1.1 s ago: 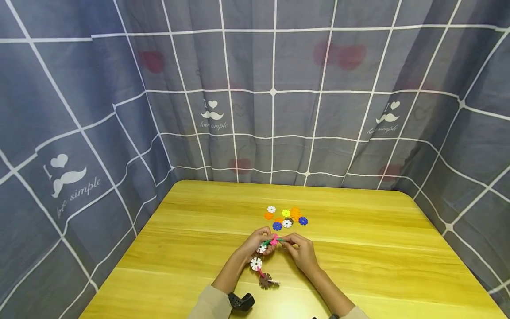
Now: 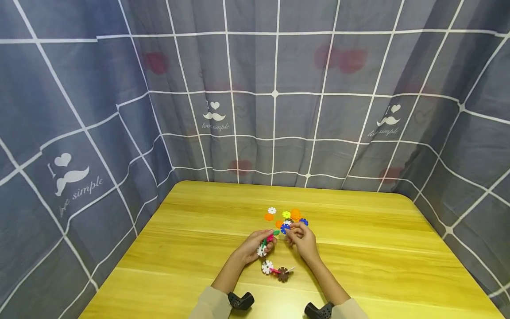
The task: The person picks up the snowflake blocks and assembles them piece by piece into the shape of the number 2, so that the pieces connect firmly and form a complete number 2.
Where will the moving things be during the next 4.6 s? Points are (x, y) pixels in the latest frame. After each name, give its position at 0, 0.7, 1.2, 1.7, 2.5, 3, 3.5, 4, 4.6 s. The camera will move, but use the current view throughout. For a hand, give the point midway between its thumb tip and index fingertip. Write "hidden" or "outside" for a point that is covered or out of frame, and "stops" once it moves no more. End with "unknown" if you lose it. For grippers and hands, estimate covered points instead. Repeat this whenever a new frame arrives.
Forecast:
green snowflake block: (276, 233) (278, 234) (283, 235) hidden hidden hidden hidden (299, 237) (303, 240)
blue snowflake block: (285, 229) (287, 240) (287, 241) (287, 241) (289, 235) (285, 236) (286, 239) (282, 236) (281, 235)

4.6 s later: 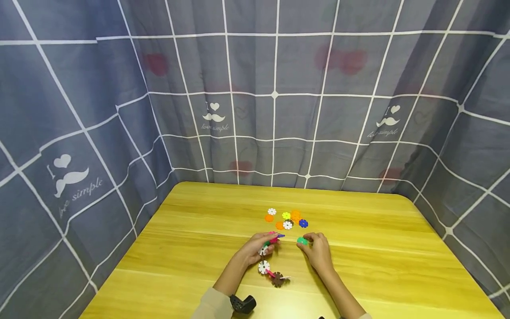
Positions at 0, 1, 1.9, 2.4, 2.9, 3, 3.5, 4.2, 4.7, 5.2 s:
multicolored snowflake block chain: (264, 254) (265, 254) (262, 256) (262, 262) (259, 264) (259, 264) (258, 264) (259, 265) (263, 256) (253, 269)
green snowflake block: (303, 241) (289, 239) (288, 241) (285, 242) (282, 245) (282, 245) (282, 247) (281, 247) (286, 239) (273, 251)
blue snowflake block: (280, 236) (283, 239) (280, 243) (277, 246) (275, 247) (275, 247) (274, 248) (273, 247) (279, 239) (266, 251)
blue snowflake block: (304, 223) (304, 223) (303, 223) (295, 238) (291, 242) (291, 242) (291, 244) (288, 244) (294, 237) (281, 246)
right hand: (299, 243) (290, 239) (304, 224) (295, 241) (292, 246) (292, 246) (290, 249) (288, 249) (293, 242) (282, 249)

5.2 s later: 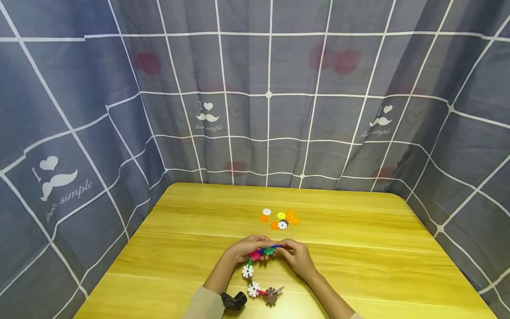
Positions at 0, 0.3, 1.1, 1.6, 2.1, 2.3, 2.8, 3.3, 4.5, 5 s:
multicolored snowflake block chain: (248, 270) (245, 270) (245, 269) (245, 271) (248, 273) (248, 275) (244, 276) (244, 279) (246, 278) (241, 232)
green snowflake block: (269, 252) (264, 249) (265, 248) (265, 250) (265, 250) (262, 249) (260, 250) (260, 253) (260, 252) (264, 227)
blue snowflake block: (261, 252) (257, 250) (258, 249) (257, 251) (258, 252) (255, 253) (253, 254) (253, 256) (253, 254) (257, 224)
blue snowflake block: (276, 246) (272, 243) (272, 242) (272, 245) (270, 244) (269, 244) (267, 244) (266, 247) (266, 245) (272, 230)
white snowflake block: (282, 225) (282, 224) (282, 239) (279, 242) (278, 241) (275, 239) (274, 240) (273, 244) (273, 243) (278, 233)
orange snowflake block: (274, 226) (274, 226) (274, 226) (274, 226) (274, 226) (274, 226) (280, 231) (281, 239) stops
left hand: (272, 246) (269, 246) (270, 245) (271, 248) (272, 246) (270, 244) (270, 244) (270, 247) (270, 244) (245, 226)
right hand: (277, 249) (281, 229) (282, 239) (279, 242) (277, 238) (275, 229) (277, 234) (282, 241) (280, 243) (284, 241)

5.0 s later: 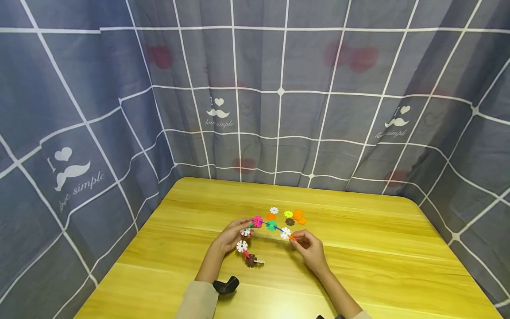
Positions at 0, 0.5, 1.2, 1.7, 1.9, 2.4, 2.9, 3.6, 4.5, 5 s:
multicolored snowflake block chain: (248, 230) (241, 242) (235, 260) (235, 260) (235, 263) (234, 264) (234, 264) (236, 266) (226, 254) (228, 255)
green snowflake block: (272, 226) (263, 235) (255, 246) (255, 248) (255, 248) (255, 249) (254, 250) (254, 250) (238, 247) (241, 249)
blue snowflake block: (279, 229) (270, 237) hidden hidden hidden hidden hidden hidden hidden hidden
white snowflake block: (285, 233) (278, 239) (268, 238) (267, 238) (268, 241) (267, 241) (268, 242) (268, 242) (252, 242) (254, 245)
orange snowflake block: (292, 237) (286, 241) (275, 236) (276, 236) (277, 239) (276, 240) (276, 241) (277, 240) (262, 238) (264, 242)
brown snowflake block: (290, 222) (290, 222) (289, 225) (287, 234) (286, 237) (283, 240) (282, 242) (282, 241) (267, 238) (269, 243)
orange snowflake block: (271, 216) (271, 216) (271, 216) (271, 216) (271, 216) (271, 216) (271, 216) (271, 216) (271, 215) (299, 229)
white snowflake block: (274, 210) (274, 210) (274, 210) (274, 210) (274, 210) (274, 210) (274, 210) (274, 210) (269, 210) (322, 223)
bunch of light orange snowflake blocks: (299, 216) (299, 216) (299, 216) (299, 216) (299, 216) (299, 216) (299, 216) (299, 216) (290, 210) (346, 229)
left hand: (252, 224) (258, 233) (269, 241) (271, 240) (273, 241) (272, 243) (271, 246) (273, 245) (258, 242) (260, 247)
right hand: (292, 241) (285, 244) (286, 229) (287, 235) (286, 237) (284, 240) (283, 241) (282, 242) (267, 210) (322, 223)

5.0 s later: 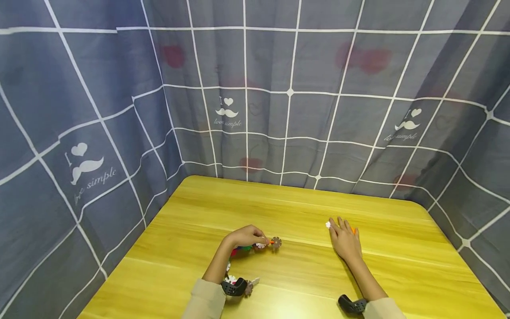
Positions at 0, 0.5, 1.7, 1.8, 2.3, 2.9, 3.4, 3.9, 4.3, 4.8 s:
multicolored snowflake block chain: (234, 253) (240, 279) (290, 220) (298, 221) (301, 221) stops
green snowflake block: (247, 248) hidden (294, 238) (300, 239) (299, 238) (299, 237) stops
white snowflake block: (261, 245) (274, 249) (292, 249) (292, 248) (293, 249) (292, 245) stops
orange snowflake block: (270, 242) (283, 249) (290, 257) (288, 255) (288, 253) (286, 251) (287, 248) (287, 249) (285, 247) hidden
brown snowflake block: (276, 243) (290, 251) (288, 266) (283, 262) (283, 257) (283, 257) (281, 255) stops
orange snowflake block: (305, 230) (341, 247) (342, 246) (342, 246) (341, 246) (320, 254) (292, 253) (289, 253) stops
white snowflake block: (328, 224) (336, 235) stops
bunch of light orange snowflake blocks: (353, 231) (360, 241) stops
left hand: (266, 246) (281, 251) (266, 232) (270, 230) (285, 254) (282, 258) (281, 254) (281, 255) (278, 246) (293, 255)
right hand: (329, 225) (329, 237) (288, 261) (287, 263) (340, 251) (317, 257) (292, 257) (289, 259) (311, 248) (342, 240)

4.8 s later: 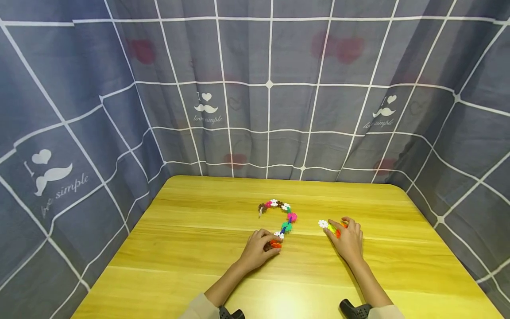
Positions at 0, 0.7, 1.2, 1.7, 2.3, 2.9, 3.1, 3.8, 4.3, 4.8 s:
white snowflake block: (323, 223) (317, 226) (287, 242) stops
yellow snowflake block: (331, 228) (331, 228) (331, 228) (331, 228) (331, 228) (331, 228) (331, 228) (329, 228) (328, 227) (298, 240)
right hand: (328, 229) (316, 227) (288, 241) (285, 244) (283, 247) (288, 241) (288, 243) (321, 231) (329, 231) (299, 243)

